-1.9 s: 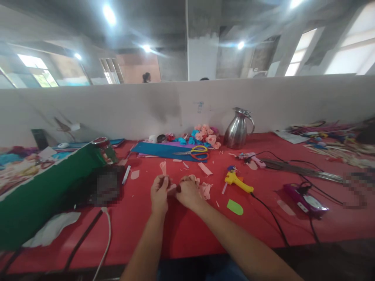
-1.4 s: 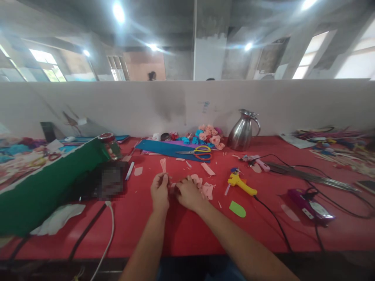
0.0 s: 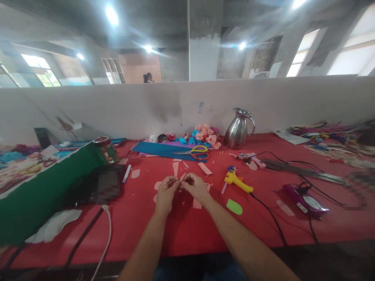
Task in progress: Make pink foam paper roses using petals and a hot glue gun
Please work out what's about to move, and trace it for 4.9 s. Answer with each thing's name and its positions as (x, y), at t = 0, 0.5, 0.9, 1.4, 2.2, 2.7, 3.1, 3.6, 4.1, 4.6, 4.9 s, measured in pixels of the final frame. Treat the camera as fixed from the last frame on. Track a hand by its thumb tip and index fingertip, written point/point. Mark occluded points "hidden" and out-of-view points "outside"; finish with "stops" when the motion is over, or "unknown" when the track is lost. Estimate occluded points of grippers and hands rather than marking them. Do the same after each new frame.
pink foam rose bud: (176, 168) (177, 168) (172, 168) (175, 167) (181, 169) (182, 169) (182, 170) (183, 170) (185, 170) (182, 170) (179, 171)
pink foam petal: (183, 178) (183, 178) (191, 169) (192, 165) (179, 174) (179, 175) (188, 168) (182, 173) (184, 173) (183, 172) (179, 174)
right hand: (183, 183)/(185, 182) (184, 181)/(184, 181) (194, 170)/(195, 172) (195, 170)/(193, 169) (186, 180)/(180, 174) (182, 177)/(186, 174) (188, 174)/(189, 173) (184, 176)/(186, 176) (184, 176)/(187, 178) (186, 176)/(189, 176) (183, 178)/(181, 177)

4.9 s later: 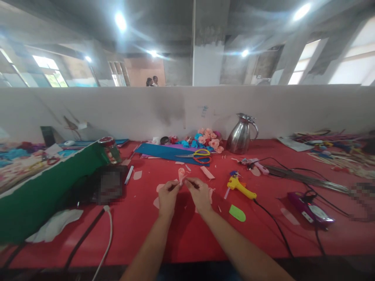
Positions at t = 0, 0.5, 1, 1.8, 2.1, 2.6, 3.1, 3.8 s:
pink foam petal: (182, 177) (186, 178) (188, 178) (188, 180) (188, 183) (187, 183) (186, 177) (186, 176)

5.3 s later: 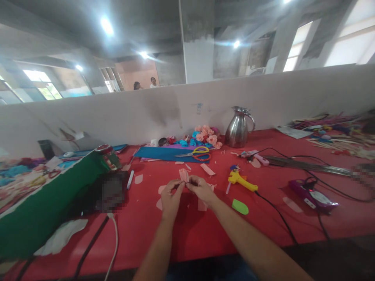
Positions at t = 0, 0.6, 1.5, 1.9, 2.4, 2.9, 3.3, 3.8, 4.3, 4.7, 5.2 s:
yellow hot glue gun: (239, 179) (239, 179) (239, 179) (239, 179) (239, 179) (236, 175) (209, 175) (203, 187) (203, 186) stops
right hand: (185, 184)/(188, 186) (184, 185)/(187, 187) (186, 184)/(186, 180) (187, 183)/(187, 182) (216, 179)/(212, 175) (244, 182)/(241, 174) (206, 180)/(205, 182) (202, 193)/(201, 192) (201, 190)/(202, 195) (201, 190)/(200, 193) (201, 189)/(200, 190)

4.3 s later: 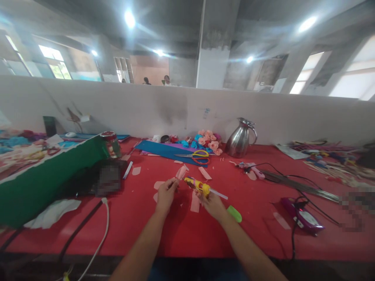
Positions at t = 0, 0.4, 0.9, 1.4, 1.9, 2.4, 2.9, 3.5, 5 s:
yellow hot glue gun: (200, 187) (201, 186) (201, 185) (201, 186) (201, 186) (201, 187) (201, 187) (201, 187) (231, 184)
right hand: (197, 191)/(196, 196) (197, 190)/(195, 194) (197, 190)/(195, 191) (197, 191)/(195, 189) (197, 190)/(195, 187) (197, 191)/(194, 191) (196, 191)/(195, 190) (196, 191)/(195, 191) (188, 179)/(184, 181)

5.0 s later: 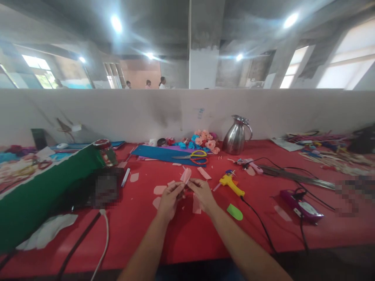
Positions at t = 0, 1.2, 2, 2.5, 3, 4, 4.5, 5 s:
pink foam rose bud: (186, 176) (186, 175) (184, 177) (184, 178) (184, 180) (187, 183) (181, 180) (188, 185)
left hand: (184, 185)/(185, 186) (187, 186)/(188, 186) (186, 185)/(185, 183) (183, 184)/(181, 181) (187, 189)/(187, 183) (184, 187)/(185, 187) (185, 187)/(185, 185) (189, 192)/(192, 186)
right hand: (187, 182)/(183, 184) (189, 182)/(188, 185) (187, 184)/(186, 188) (187, 185)/(186, 187) (188, 186)/(187, 186) (196, 179)/(193, 182) (192, 182)/(191, 182) (185, 190)/(186, 185)

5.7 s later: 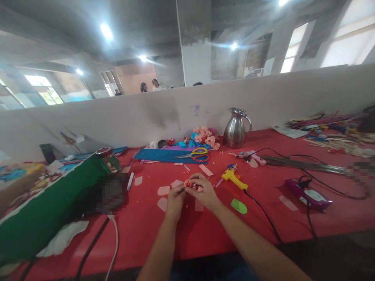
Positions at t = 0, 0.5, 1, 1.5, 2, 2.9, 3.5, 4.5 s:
pink foam rose bud: (187, 184) (187, 183) (183, 181) (186, 184) (189, 179) (187, 176) (187, 177) (188, 182)

